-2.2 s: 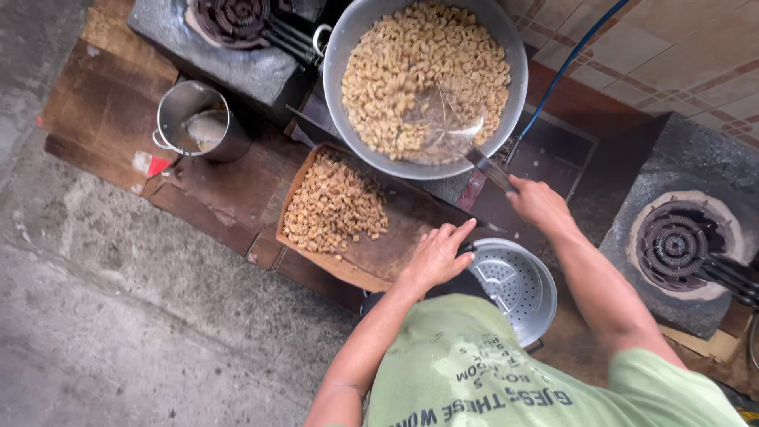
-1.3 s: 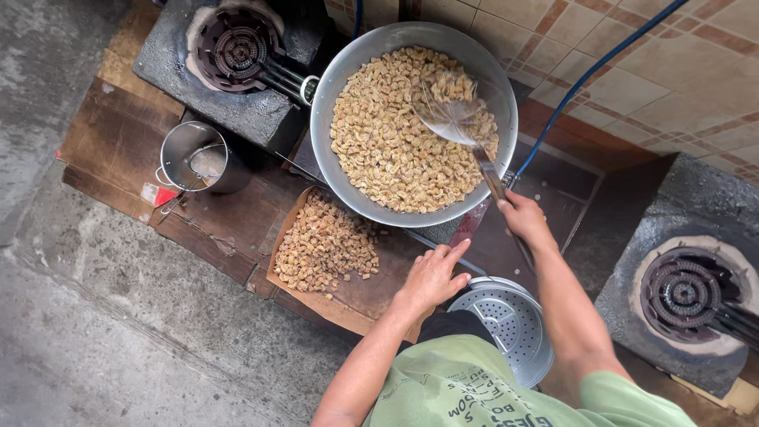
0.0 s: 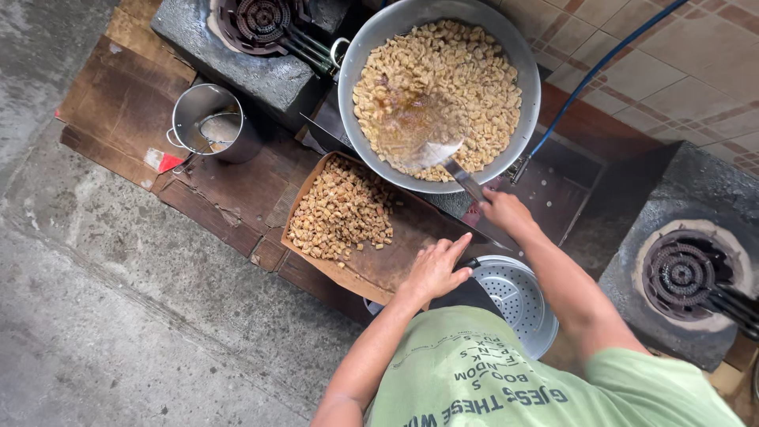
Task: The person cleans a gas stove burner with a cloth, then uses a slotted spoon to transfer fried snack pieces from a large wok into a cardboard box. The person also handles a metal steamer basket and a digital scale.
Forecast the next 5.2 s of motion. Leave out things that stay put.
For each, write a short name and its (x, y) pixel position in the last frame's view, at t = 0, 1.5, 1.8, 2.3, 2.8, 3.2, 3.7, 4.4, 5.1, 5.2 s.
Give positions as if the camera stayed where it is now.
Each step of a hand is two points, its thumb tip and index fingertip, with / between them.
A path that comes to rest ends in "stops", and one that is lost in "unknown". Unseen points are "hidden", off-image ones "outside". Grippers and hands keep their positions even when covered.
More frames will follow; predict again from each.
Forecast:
long-handled wire skimmer: (448, 164) (481, 109) (472, 115) (451, 152) (443, 173) (430, 194) stops
left hand: (468, 274)/(468, 233) (501, 242)/(502, 200) (483, 235)/(476, 196) (467, 261)/(462, 222) (432, 284)/(439, 245) (444, 264)/(447, 257) (500, 213)/(499, 207) (473, 187)/(473, 174) stops
right hand: (488, 204)/(489, 189) (503, 160)/(509, 149) (487, 160)/(490, 147) (484, 191)/(486, 176) (464, 226)/(472, 211) (457, 250)/(458, 251) (512, 196)/(514, 194) (477, 174)/(479, 171) stops

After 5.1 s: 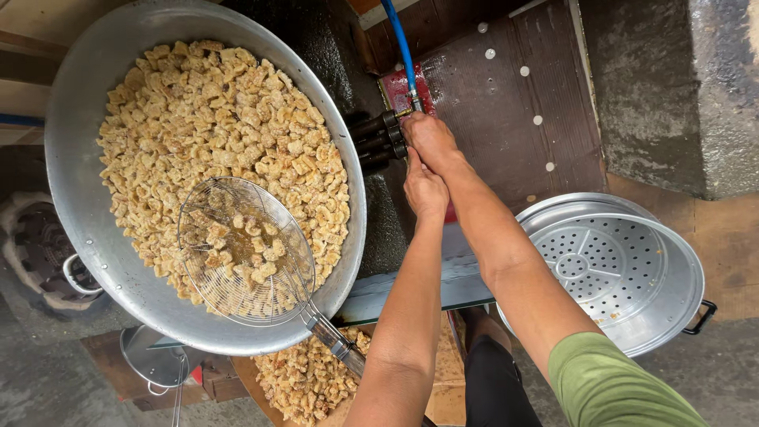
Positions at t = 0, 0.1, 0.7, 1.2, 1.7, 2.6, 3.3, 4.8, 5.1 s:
long-handled wire skimmer: (311, 316) (311, 316) (311, 316) (306, 302) (303, 359) (282, 329) (164, 301) (139, 401) (138, 365)
left hand: (423, 165)/(410, 148) (423, 166)/(410, 150) (427, 210)/(411, 188) (413, 366)/(388, 326) outside outside outside outside outside
right hand: (406, 131)/(409, 133) (407, 130)/(409, 132) (466, 167)/(470, 155) (395, 341)/(406, 304) (401, 359)/(395, 318) (385, 344)/(398, 307) (292, 321)/(312, 292) (265, 409)/(287, 383) (246, 377)/(271, 354)

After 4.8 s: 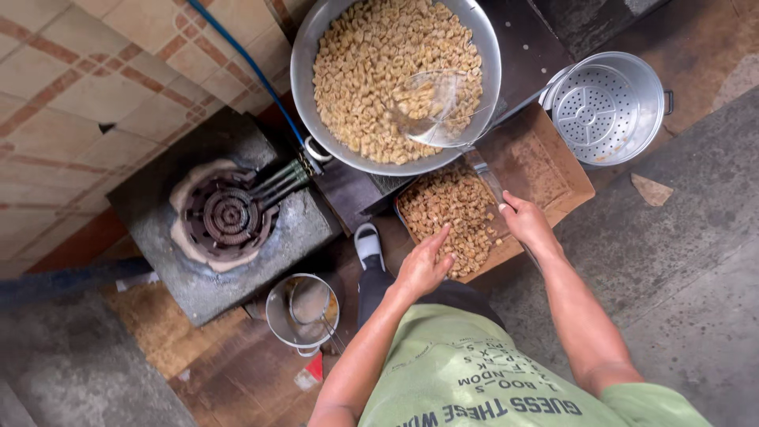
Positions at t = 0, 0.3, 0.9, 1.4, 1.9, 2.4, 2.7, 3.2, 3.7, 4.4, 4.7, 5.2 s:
long-handled wire skimmer: (466, 151) (455, 146) (396, 132) (378, 149) (402, 154) (451, 154) (466, 160) (460, 137) (406, 125) (402, 159) (415, 154) (460, 168)
left hand: (454, 256)/(445, 224) (427, 261)/(427, 229) (384, 244)/(385, 211) (374, 248)/(374, 216) (388, 242)/(384, 208) (436, 252)/(427, 217) (452, 267)/(444, 232) (440, 268)/(441, 231) (383, 249)/(385, 213) (388, 249)/(387, 213) (413, 251)/(409, 214) (444, 267)/(436, 230)
right hand: (493, 201)/(496, 186) (468, 195)/(473, 183) (418, 186)/(425, 175) (410, 200)/(414, 188) (441, 204)/(443, 189) (492, 199)/(492, 179) (502, 206)/(505, 189) (476, 185)/(483, 174) (430, 172)/(438, 162) (431, 196)/(436, 181) (454, 202)/(456, 185) (496, 203)/(493, 183)

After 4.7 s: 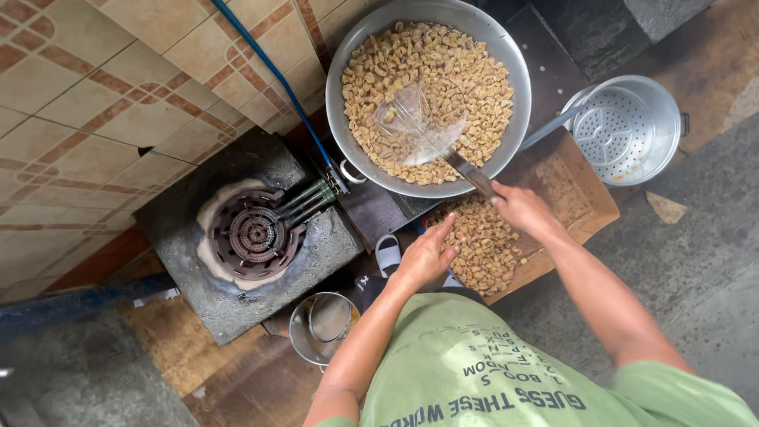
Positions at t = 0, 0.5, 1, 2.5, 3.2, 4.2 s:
long-handled wire skimmer: (449, 155) (493, 169) (506, 166) (423, 170) (482, 168) (493, 142)
left hand: (455, 249)/(449, 214) (486, 265)/(475, 229) (508, 274)/(503, 236) (421, 257)/(416, 220) (474, 261)/(463, 224) (489, 274)/(489, 234)
right hand: (489, 202)/(489, 185) (531, 202)/(525, 183) (539, 211)/(543, 194) (457, 207)/(460, 193) (522, 207)/(519, 189) (515, 188)/(521, 176)

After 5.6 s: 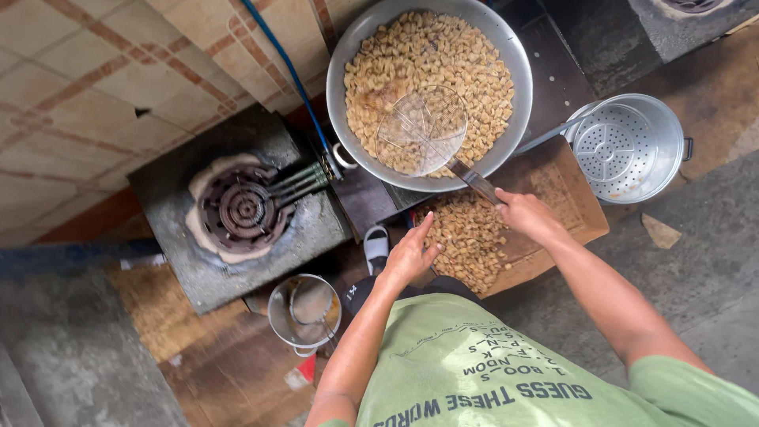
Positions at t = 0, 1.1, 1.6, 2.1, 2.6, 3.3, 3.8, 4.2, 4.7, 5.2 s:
long-handled wire skimmer: (453, 165) (503, 142) (526, 122) (518, 106) (517, 82) (467, 57) (465, 91) (482, 95) (494, 87) (496, 67)
left hand: (440, 247)/(430, 210) (503, 254)/(479, 220) (579, 251)/(549, 214) (613, 227)/(580, 194) (644, 196)/(603, 169) (625, 129)/(583, 115) (618, 106)/(573, 98) (615, 131)/(570, 121) (628, 143)/(584, 129) (610, 140)/(562, 135)
right hand: (490, 199)/(489, 181) (556, 171)/(545, 152) (569, 154)/(563, 137) (562, 132)/(556, 119) (556, 102)/(548, 91) (529, 71)/(518, 65) (528, 84)/(513, 78) (545, 84)/(531, 80) (549, 89)/(538, 81) (565, 78)/(562, 72)

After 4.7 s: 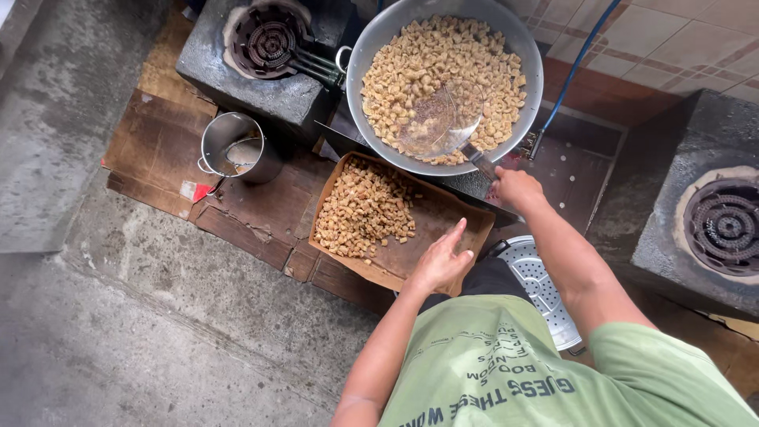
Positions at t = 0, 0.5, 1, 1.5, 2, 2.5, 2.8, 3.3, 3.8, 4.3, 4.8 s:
long-handled wire skimmer: (467, 149) (480, 136) (520, 95) (490, 124) (470, 143) (503, 80) (487, 67) (484, 109) (468, 127) (517, 107) (473, 145)
left hand: (469, 256)/(461, 219) (464, 244)/(448, 211) (480, 223)/(464, 190) (464, 242)/(451, 209) (453, 241)/(433, 208) (463, 230)/(441, 198) (478, 208)/(458, 173) (468, 231)/(449, 197) (470, 245)/(451, 211) (524, 248)/(504, 217) (476, 247)/(455, 221)
right hand: (496, 191)/(500, 181) (511, 194)/(517, 190) (538, 138)/(545, 130) (517, 178)/(524, 171) (504, 185)/(506, 186) (536, 121)/(546, 115) (523, 94)/(525, 89) (536, 154)/(543, 147) (497, 162)/(499, 165) (524, 181)/(534, 168) (463, 201)/(468, 201)

